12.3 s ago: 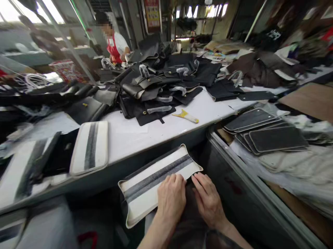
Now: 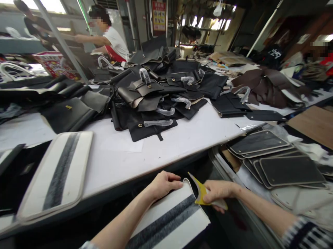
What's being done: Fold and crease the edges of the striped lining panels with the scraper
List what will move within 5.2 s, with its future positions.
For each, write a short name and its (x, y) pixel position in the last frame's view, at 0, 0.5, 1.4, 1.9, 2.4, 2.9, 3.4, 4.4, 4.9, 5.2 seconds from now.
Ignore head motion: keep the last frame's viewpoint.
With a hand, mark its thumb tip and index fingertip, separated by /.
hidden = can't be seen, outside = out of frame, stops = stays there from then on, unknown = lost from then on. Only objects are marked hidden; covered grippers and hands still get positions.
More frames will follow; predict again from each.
black bag piece with white, gray-striped lining panel: (165, 223) (168, 218) (168, 219) (183, 196) (157, 232) (156, 232) (154, 240) (136, 243) (128, 246) outside
yellow scraper with wrapped handle: (206, 194) (194, 175) (194, 178) (198, 187) (200, 200) (191, 186) (147, 200) (94, 231) stops
left hand: (185, 185)/(182, 181) (186, 186)/(183, 172) (184, 184)/(180, 191) (185, 184)/(181, 193) (183, 185)/(184, 186) (85, 217)/(100, 206) (96, 232)/(117, 227) (86, 239)/(105, 232) (82, 246)/(100, 235) unknown
right hand: (205, 200)/(208, 201) (180, 170)/(190, 171) (180, 172)/(189, 175) (183, 174)/(191, 182) (187, 182)/(195, 192) (177, 173)/(187, 180) (127, 197)/(146, 197) outside/(96, 225) outside/(91, 232) outside/(90, 234)

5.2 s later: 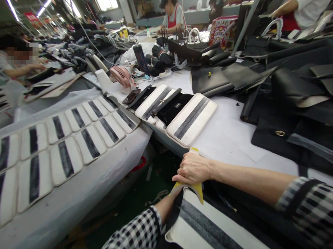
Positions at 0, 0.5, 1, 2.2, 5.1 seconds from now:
black bag piece with white, gray-striped lining panel: (214, 231) (213, 232) (214, 235) (220, 242) outside
yellow scraper with wrapped handle: (191, 181) (192, 182) (194, 183) (211, 205) outside
right hand: (173, 179)/(186, 176) (174, 178)/(186, 177) (175, 180)/(188, 179) (193, 186)/(204, 194) (160, 238)/(153, 228)

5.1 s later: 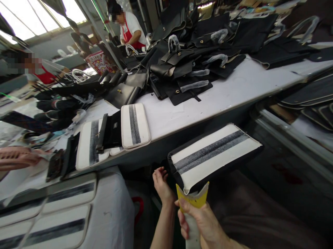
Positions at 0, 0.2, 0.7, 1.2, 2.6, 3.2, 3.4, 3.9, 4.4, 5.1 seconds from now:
black bag piece with white, gray-striped lining panel: (213, 154) (213, 154) (213, 153) (211, 153) (208, 146) (212, 144) (213, 145) (215, 146) (215, 147) (218, 147)
yellow scraper with wrapped handle: (193, 206) (193, 205) (196, 205) (191, 202) (184, 190) (189, 191) (190, 193) (193, 192) (190, 194) (197, 193)
left hand: (156, 170)/(160, 167) (160, 174)/(172, 174) (192, 212)/(187, 193) (189, 218)/(184, 193) (180, 204)/(179, 183) (186, 200)/(181, 181) (189, 200)/(182, 182) (193, 199)/(192, 172) (175, 165)/(164, 149) (183, 156)/(178, 145)
right hand: (180, 198)/(177, 206) (180, 200)/(180, 209) (181, 204)/(179, 212) (176, 198)/(179, 214) (172, 182)/(173, 202) (176, 183)/(177, 204) (177, 184)/(178, 204) (180, 182)/(179, 203) (180, 182)/(177, 200) (187, 189)/(186, 204)

